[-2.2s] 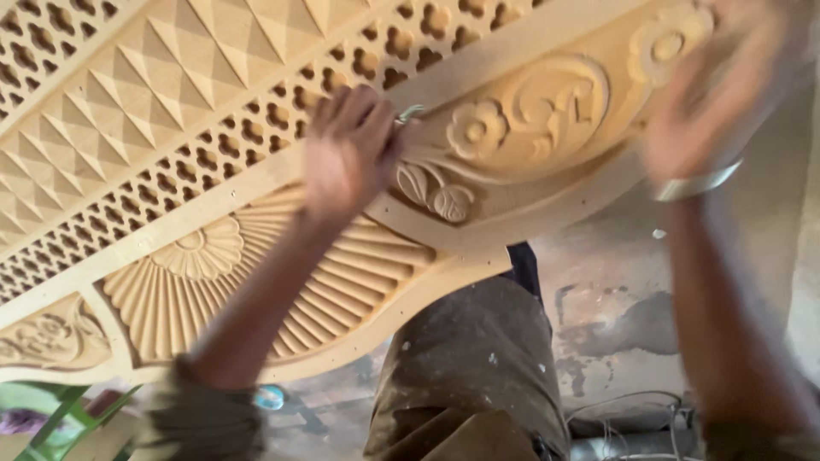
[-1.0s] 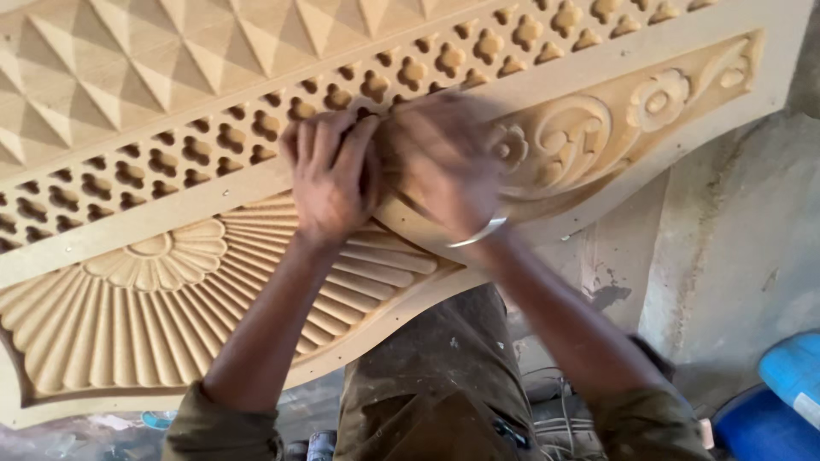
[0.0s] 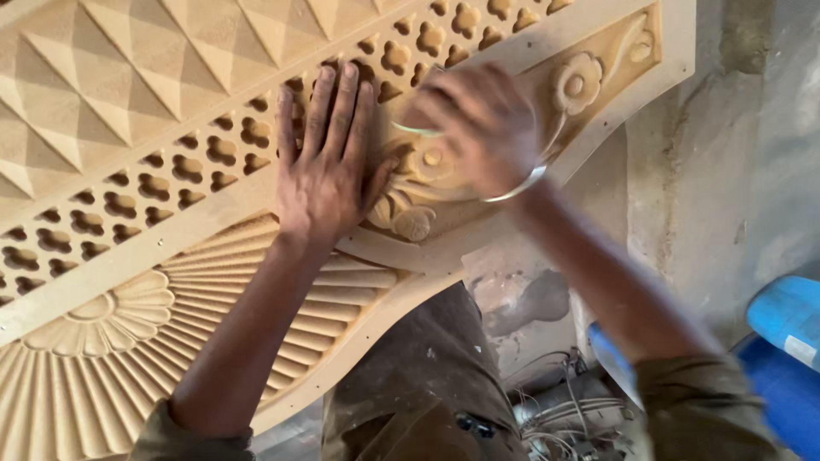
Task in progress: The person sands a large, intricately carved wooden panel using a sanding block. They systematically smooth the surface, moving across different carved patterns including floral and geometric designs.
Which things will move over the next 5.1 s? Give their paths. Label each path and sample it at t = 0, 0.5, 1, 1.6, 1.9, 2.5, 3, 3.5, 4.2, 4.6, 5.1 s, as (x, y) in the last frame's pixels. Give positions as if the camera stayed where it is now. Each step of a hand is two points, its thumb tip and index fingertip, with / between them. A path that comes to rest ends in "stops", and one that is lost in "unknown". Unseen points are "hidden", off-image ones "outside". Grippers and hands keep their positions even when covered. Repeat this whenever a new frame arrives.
folded brown sandpaper with green backing: (420, 118) (481, 66) (546, 11) (366, 102) outside (484, 41) (393, 107) (312, 165) (343, 177) (287, 156) (101, 223)
left hand: (398, 154)/(366, 81) (387, 150)/(376, 89) (395, 159)/(359, 85) (322, 185)/(270, 126) (317, 186)/(270, 131) (317, 191)/(267, 136) (217, 237)/(169, 195) (211, 239)/(172, 202) (256, 237)/(206, 195) (253, 245)/(211, 207) (113, 216)/(102, 239)
right hand: (425, 121)/(411, 93) (483, 60)/(477, 8) (559, 49)/(537, 9) (366, 133)/(345, 97) (523, 19)/outside (492, 52)/(469, 12) (237, 223)/(200, 201) (329, 178)/(317, 151) (357, 178)/(334, 163) (306, 178)/(279, 156) (214, 143)/(182, 126)

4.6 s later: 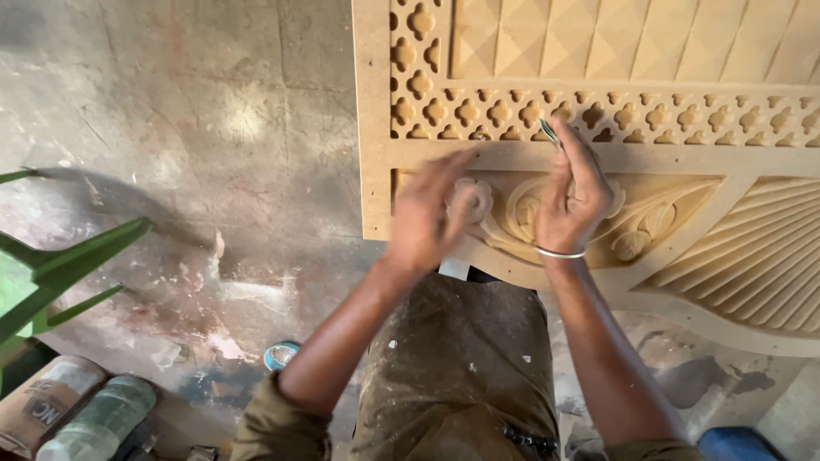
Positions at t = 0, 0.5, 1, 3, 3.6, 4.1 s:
folded brown sandpaper with green backing: (551, 133) (349, 114) hidden outside outside outside
left hand: (468, 193)/(456, 144) (362, 113)/(340, 127) (352, 4)/outside (448, 32)/outside outside outside
right hand: (552, 159)/(545, 130) (489, 93)/(478, 67) (472, 99)/(458, 83) outside outside outside

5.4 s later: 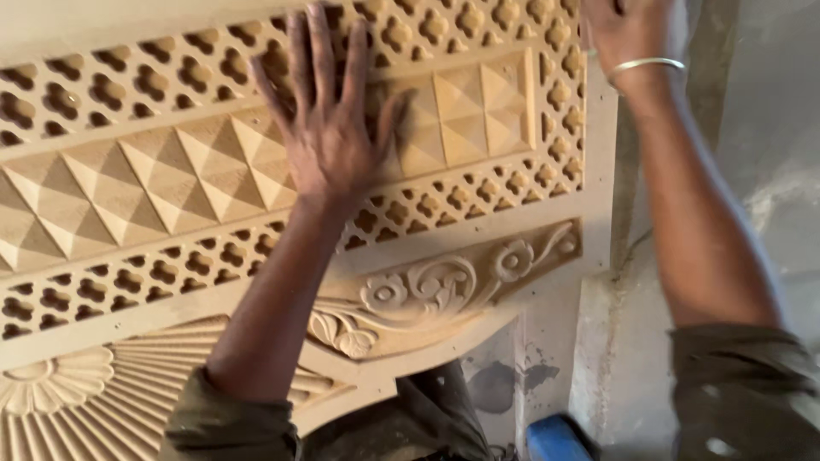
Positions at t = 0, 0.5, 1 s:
folded brown sandpaper with green backing: (594, 32) (599, 144) (605, 275)
left hand: (405, 89)/(354, 18) (389, 107)/(360, 53) (432, 233)/(407, 171)
right hand: outside/(625, 1) (592, 166)/(593, 173) (585, 274)/(590, 284)

